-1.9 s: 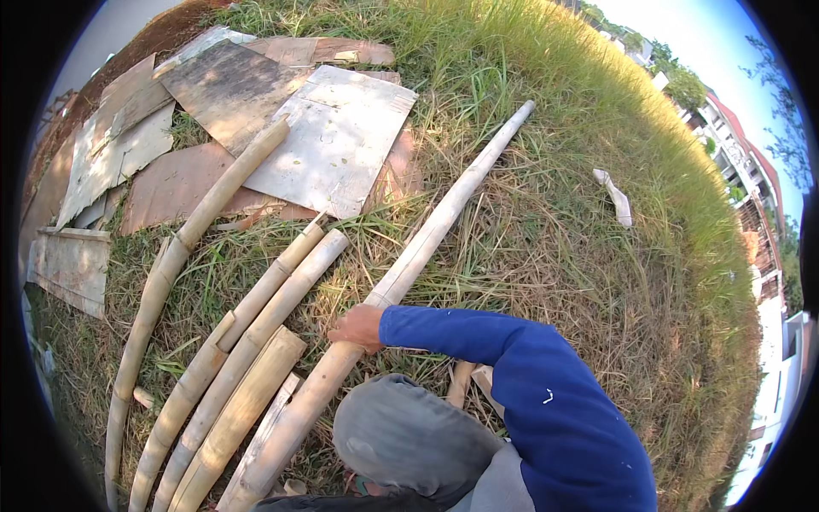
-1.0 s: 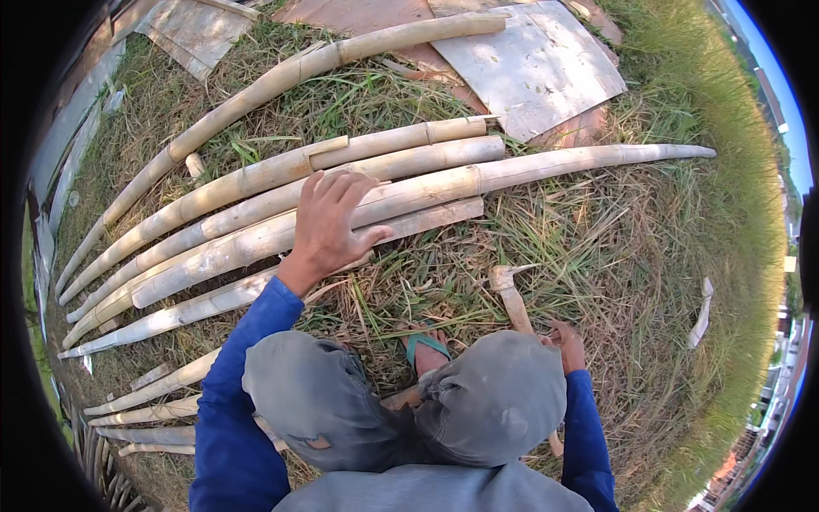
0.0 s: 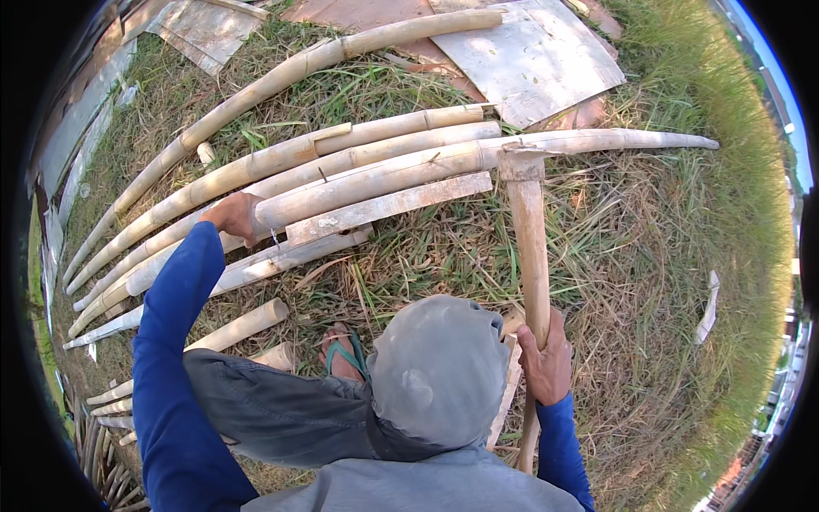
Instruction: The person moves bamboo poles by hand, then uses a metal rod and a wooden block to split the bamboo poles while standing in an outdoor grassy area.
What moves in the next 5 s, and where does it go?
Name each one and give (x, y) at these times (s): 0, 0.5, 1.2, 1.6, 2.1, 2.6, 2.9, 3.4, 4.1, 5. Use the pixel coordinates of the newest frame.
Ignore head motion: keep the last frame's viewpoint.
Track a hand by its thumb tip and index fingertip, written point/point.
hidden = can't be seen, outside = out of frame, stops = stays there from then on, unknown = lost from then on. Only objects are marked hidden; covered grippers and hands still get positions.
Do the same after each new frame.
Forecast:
long pale bamboo pole with nailed slat: (416, 168) (416, 168) (420, 172) (415, 176) (376, 193) (369, 189) (371, 190) (349, 196) (340, 206) (364, 194)
wooden-handled adze hammer: (535, 282) (513, 236) (497, 249) (502, 239) (383, 210) (356, 151) (392, 216) (388, 233) (454, 242) (420, 220)
left hand: (248, 247)/(264, 216) (247, 250)/(260, 222) (253, 254)/(270, 227) (250, 255)/(266, 231) (253, 254)/(266, 225) (248, 250)/(257, 225) (259, 245)/(270, 216) (281, 239)/(281, 208) (180, 267)/(183, 260) (177, 242)/(188, 249)
right hand: (521, 329)/(536, 318) (516, 268)/(517, 266) (500, 276)/(516, 268) (501, 273)/(520, 256) (428, 259)/(449, 222) (408, 196)/(438, 169) (436, 246)/(452, 215) (427, 273)/(439, 249) (490, 327)/(503, 302) (433, 295)/(458, 249)

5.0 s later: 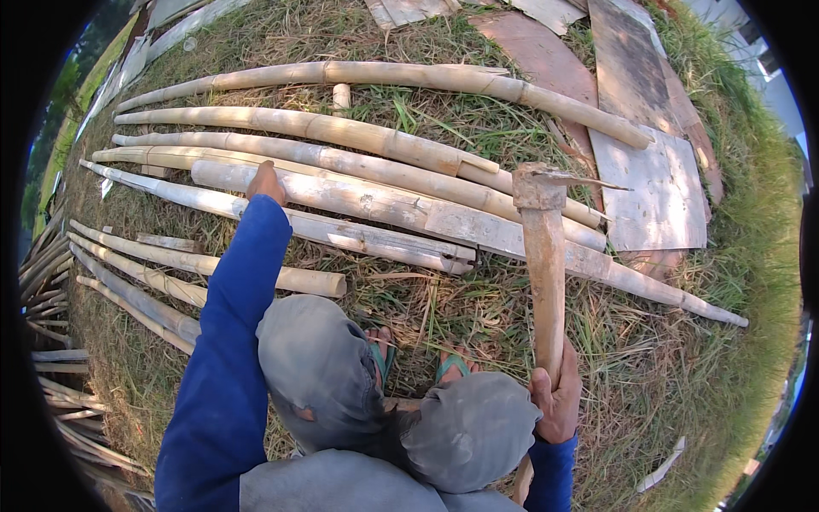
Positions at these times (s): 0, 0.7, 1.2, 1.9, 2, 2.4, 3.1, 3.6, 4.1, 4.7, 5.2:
long pale bamboo pole with nailed slat: (467, 227) (464, 216) (503, 224) (473, 228) (483, 231) (470, 249) (486, 220) (476, 234) (481, 253) (464, 244) (444, 310)
wooden-handled adze hammer: (548, 301) (493, 261) (455, 287) (475, 294) (512, 295) (598, 387) (581, 463) (569, 464) stops
wooden block: (499, 446) (499, 446) (499, 446) (499, 446) (499, 446) (499, 446) (499, 446) (499, 446) (507, 443) (556, 393) (525, 323)
left hand: (269, 156)/(273, 169) (273, 155)/(269, 178) (278, 154)/(271, 182) (270, 162)/(273, 175) (256, 169)/(267, 164) (212, 204)/(229, 169) (269, 143)/(275, 153) (251, 157)/(262, 157) (262, 175)/(274, 172) (277, 167)/(284, 167) (269, 244)/(280, 243)
right hand: (540, 369)/(558, 337) (496, 322)/(523, 278) (466, 327)/(493, 288) (487, 349)/(514, 320) (510, 365)/(538, 338) (559, 421)/(569, 418) (557, 474)/(573, 475) (495, 470)/(506, 473) (484, 458)/(490, 465) (488, 460)/(516, 452) (493, 374)/(528, 341)

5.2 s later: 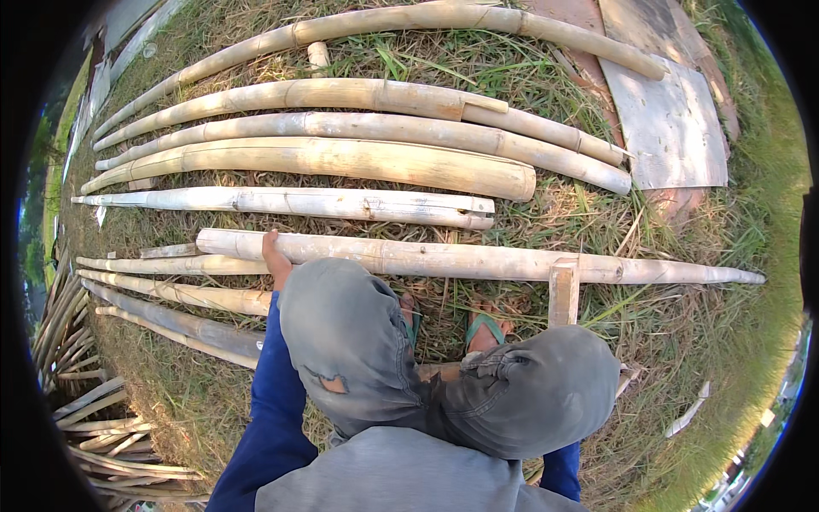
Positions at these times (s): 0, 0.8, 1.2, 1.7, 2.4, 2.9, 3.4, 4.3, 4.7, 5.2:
long pale bamboo pole with nailed slat: (467, 261) (531, 252) stops
wooden block: (563, 301) (575, 203) (372, 132) (336, 86) (298, 87) (163, 366) outside (463, 478) (454, 302) (477, 284)
ribbed metal rod with hooked tip: (589, 410) (589, 410) (589, 410) (538, 416) (700, 293) (776, 206) (714, 287) (730, 164) (652, 226) (606, 298)
left hand: (272, 228)/(283, 224) (358, 183)/(324, 162) (361, 222)/(360, 207) (329, 156)/(330, 154) (290, 162)/(290, 154) (238, 478)/(222, 449) outside (516, 499)/(472, 474) (490, 354)/(465, 343) (492, 352)/(473, 341)
right hand: (526, 341)/(561, 301) (563, 192)/(599, 151) (576, 343)/(575, 344) (506, 445)/(508, 449) (615, 381)/(629, 372) unknown

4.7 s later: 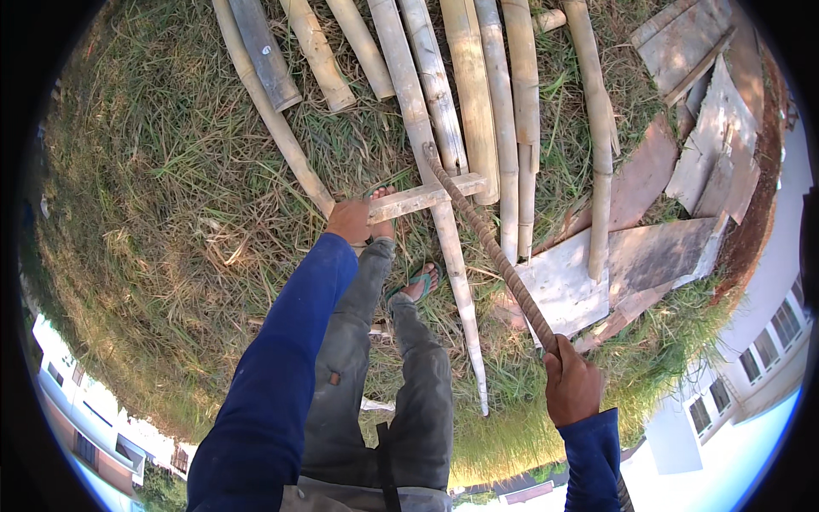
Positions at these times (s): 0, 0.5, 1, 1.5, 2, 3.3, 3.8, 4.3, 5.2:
wooden block: (420, 198) (417, 195) (413, 189) (424, 190) (449, 182) (440, 178) (419, 194) (423, 189) (424, 185)
ribbed metal rod with hooked tip: (518, 288) (449, 280) (426, 275) (478, 288) (536, 272) (476, 287) (514, 269) (508, 272) (488, 275)
left hand: (371, 226)/(367, 204) (364, 224)/(363, 206) (360, 218)/(359, 201) (372, 210)/(372, 185) (413, 210)/(395, 197) (404, 218)/(387, 197) (375, 218)/(367, 196) (376, 215)/(374, 196) (382, 202)/(384, 192)
right hand: (551, 360)/(557, 344) (462, 364)/(475, 357) (427, 353)/(437, 348) (497, 375)/(507, 377) (584, 360)/(601, 359) (491, 372)/(501, 367) (556, 364)/(570, 360) (551, 389)/(567, 383) (512, 373)/(528, 374)

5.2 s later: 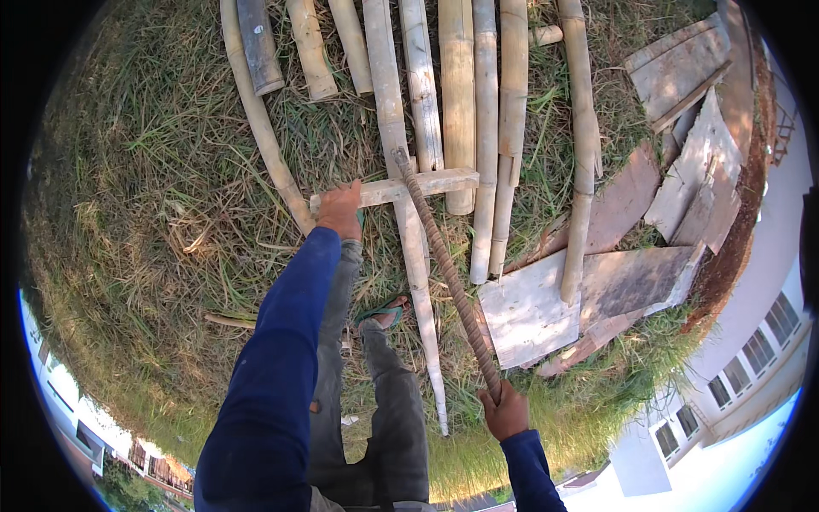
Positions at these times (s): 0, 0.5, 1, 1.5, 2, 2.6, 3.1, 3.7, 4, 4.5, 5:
wooden block: (397, 189) (399, 185) (406, 171) (435, 187) (365, 284) (382, 214) (240, 319) (280, 345) (296, 344) (261, 359) (259, 379)
ribbed metal rod with hooked tip: (457, 288) (443, 274) (408, 244) (421, 342) (421, 405) (428, 403) (417, 437) (421, 437) (421, 429) (422, 393) (433, 371)
left hand: (351, 204)/(353, 193) (351, 199)/(351, 186) (348, 194)/(347, 175) (380, 237)/(365, 211) (324, 322)/(316, 301) (315, 269)/(304, 246) (222, 373)/(203, 357) (258, 400)/(240, 386) (273, 394)/(259, 382) (261, 406)/(247, 398) (264, 425)/(252, 418)
right hand: (479, 393)/(496, 395) (459, 359)/(466, 360) (418, 320)/(419, 320) (415, 409)/(417, 409) (407, 461)/(405, 463) (410, 447)/(409, 438) (397, 477)/(393, 467) (403, 487)/(398, 478) (406, 482)/(405, 471) (423, 437)/(427, 424) (436, 417)/(441, 404)

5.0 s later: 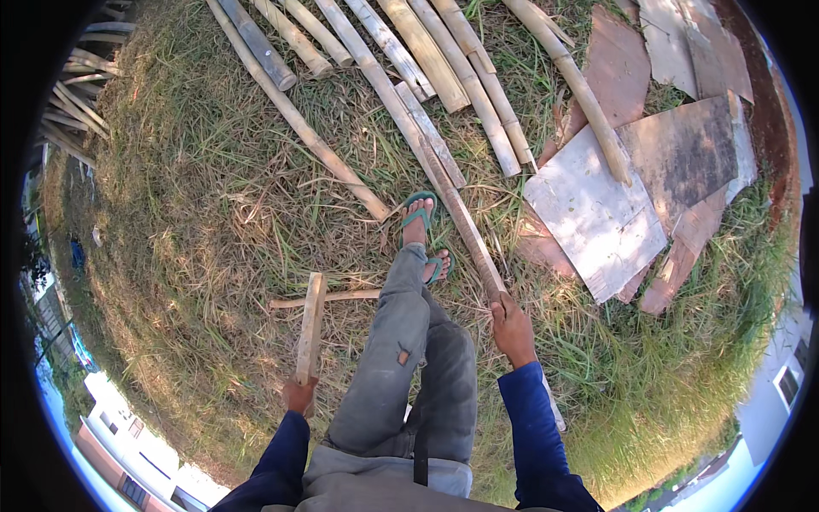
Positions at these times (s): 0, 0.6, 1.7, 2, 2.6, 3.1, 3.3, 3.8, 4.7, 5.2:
wooden block: (311, 330) (321, 276) (419, 147) (421, 147) (419, 147) (424, 135) (427, 128) (371, 217) (438, 200) (438, 196)
ribbed metal rod with hooked tip: (470, 241) (462, 192) (451, 160) (458, 174) (450, 214) (459, 220) (484, 253) (478, 274) (486, 256) (465, 270)
left hand: (315, 382)/(304, 378) (314, 328)/(300, 318) (394, 181)/(385, 165) (392, 169)/(390, 155) (384, 172)/(379, 158) (388, 162)/(381, 143) (396, 169)/(385, 154) (353, 262)/(340, 251) (412, 217)/(408, 196) (400, 218)/(398, 204)
right hand: (494, 305)/(500, 294) (502, 248)/(507, 240) (493, 202)/(508, 207) (490, 237)/(513, 232) (481, 285)/(490, 272) (482, 291)/(489, 295) (503, 334)/(507, 338) (506, 347)/(513, 351) (521, 339)/(532, 340) (492, 346)/(501, 344)

